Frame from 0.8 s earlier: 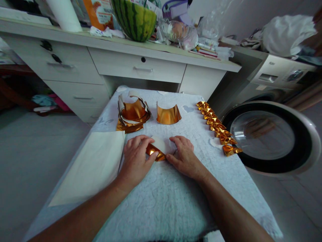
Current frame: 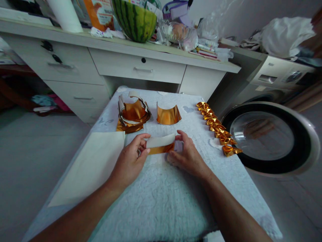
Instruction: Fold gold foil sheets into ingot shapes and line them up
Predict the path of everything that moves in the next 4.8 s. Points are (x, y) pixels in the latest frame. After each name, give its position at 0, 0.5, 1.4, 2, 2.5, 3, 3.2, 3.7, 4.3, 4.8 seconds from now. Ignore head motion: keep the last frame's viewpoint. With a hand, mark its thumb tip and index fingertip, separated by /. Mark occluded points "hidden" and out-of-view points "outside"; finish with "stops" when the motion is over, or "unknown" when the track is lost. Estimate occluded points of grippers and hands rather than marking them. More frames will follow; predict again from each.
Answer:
left hand: (148, 149)/(150, 137) (152, 150)/(151, 137) (154, 157)/(161, 146) (151, 159)/(162, 153) (158, 162)/(169, 155) (160, 166)/(161, 166) (158, 164)/(157, 169) (155, 159)/(157, 157) (153, 159)/(154, 162) (152, 158)/(151, 160)
right hand: (171, 152)/(176, 132) (174, 145)/(172, 143) (172, 147)/(169, 147) (172, 149)/(167, 149) (170, 150)/(165, 152) (168, 151)/(165, 157) (170, 155)/(163, 158) (162, 159)/(160, 161) (162, 160)/(161, 163) (160, 158)/(162, 161)

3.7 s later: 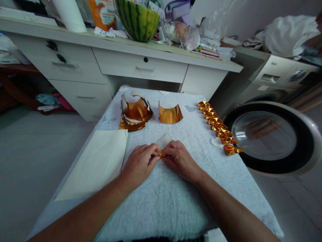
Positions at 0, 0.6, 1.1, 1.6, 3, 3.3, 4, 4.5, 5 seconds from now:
left hand: (157, 157)/(159, 155) (156, 157)/(156, 160) (155, 156)/(153, 158) (153, 155)/(153, 158) (154, 155)/(154, 154) (153, 156)/(154, 154) (152, 155)/(154, 154) (153, 155)/(155, 154) (154, 155)/(154, 148)
right hand: (164, 157)/(163, 159) (164, 158)/(163, 161) (163, 156)/(164, 160) (163, 155)/(164, 159) (162, 155)/(162, 155) (159, 156)/(162, 155) (170, 158)/(158, 144) (174, 158)/(164, 144) (171, 145)/(171, 140)

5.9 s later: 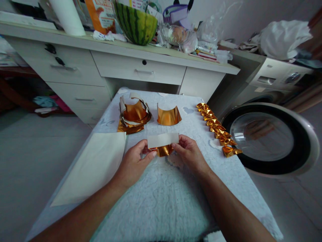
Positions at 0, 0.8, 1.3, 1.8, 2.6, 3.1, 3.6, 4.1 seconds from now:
gold foil sheet with white backing: (163, 144) (160, 143) (154, 142) (158, 148) (158, 151) stops
left hand: (156, 151)/(156, 145) (153, 148)/(152, 145) (152, 148)/(150, 136) (152, 152)/(155, 139) (152, 156)/(154, 157) (153, 160)/(155, 160) stops
right hand: (171, 145)/(171, 143) (167, 147)/(171, 140) (168, 150)/(169, 139) (172, 159)/(163, 158) (160, 164)/(157, 167) (160, 161)/(160, 163) (158, 159)/(160, 160) (159, 157)/(161, 160)

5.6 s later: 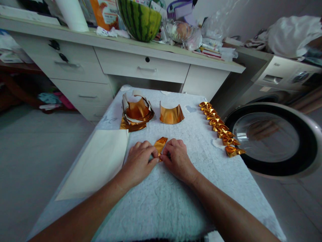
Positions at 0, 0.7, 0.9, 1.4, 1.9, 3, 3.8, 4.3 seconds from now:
left hand: (157, 158)/(157, 158) (158, 159)/(157, 158) (156, 159)/(157, 159) (155, 160)/(157, 159) (155, 160)/(157, 159) (157, 158)/(158, 154) (158, 150)/(158, 148) (153, 145)/(157, 145)
right hand: (161, 156)/(163, 158) (162, 156)/(163, 155) (161, 157)/(163, 155) (164, 157)/(164, 144) (173, 155)/(170, 140) (167, 146)/(166, 142) (171, 144)/(173, 142) (172, 150)/(170, 150)

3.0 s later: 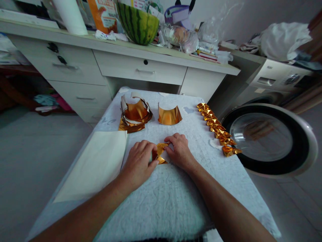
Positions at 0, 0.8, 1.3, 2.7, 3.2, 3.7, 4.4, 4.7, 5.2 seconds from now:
left hand: (155, 159)/(156, 155) (157, 151)/(157, 149) (151, 146)/(156, 146) (154, 156)/(159, 157) (155, 161)/(160, 156) (158, 166)/(160, 156) (160, 168)/(160, 157) (160, 161)/(161, 161) (160, 159)/(163, 160)
right hand: (165, 146)/(164, 142) (169, 144)/(171, 142) (170, 150)/(168, 151) (161, 168)/(160, 157) (170, 168)/(163, 158) (169, 164)/(163, 159) (168, 165)/(165, 162) (167, 162)/(164, 162) (166, 157)/(167, 161)

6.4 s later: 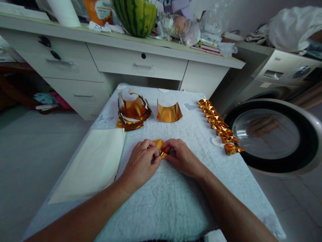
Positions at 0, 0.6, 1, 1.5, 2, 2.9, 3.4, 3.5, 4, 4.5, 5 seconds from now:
left hand: (156, 156)/(158, 159) (156, 156)/(158, 157) (157, 157)/(160, 154) (156, 157)/(163, 153) (156, 157)/(162, 155) stops
right hand: (167, 155)/(163, 152) (169, 155)/(163, 151) (168, 154)/(163, 151) (168, 154)/(163, 151) (170, 149)/(163, 151) (167, 153)/(164, 154) (165, 152)/(165, 155) (163, 154)/(166, 155) (168, 154)/(164, 153) (170, 158)/(165, 155) (163, 159)/(162, 157)

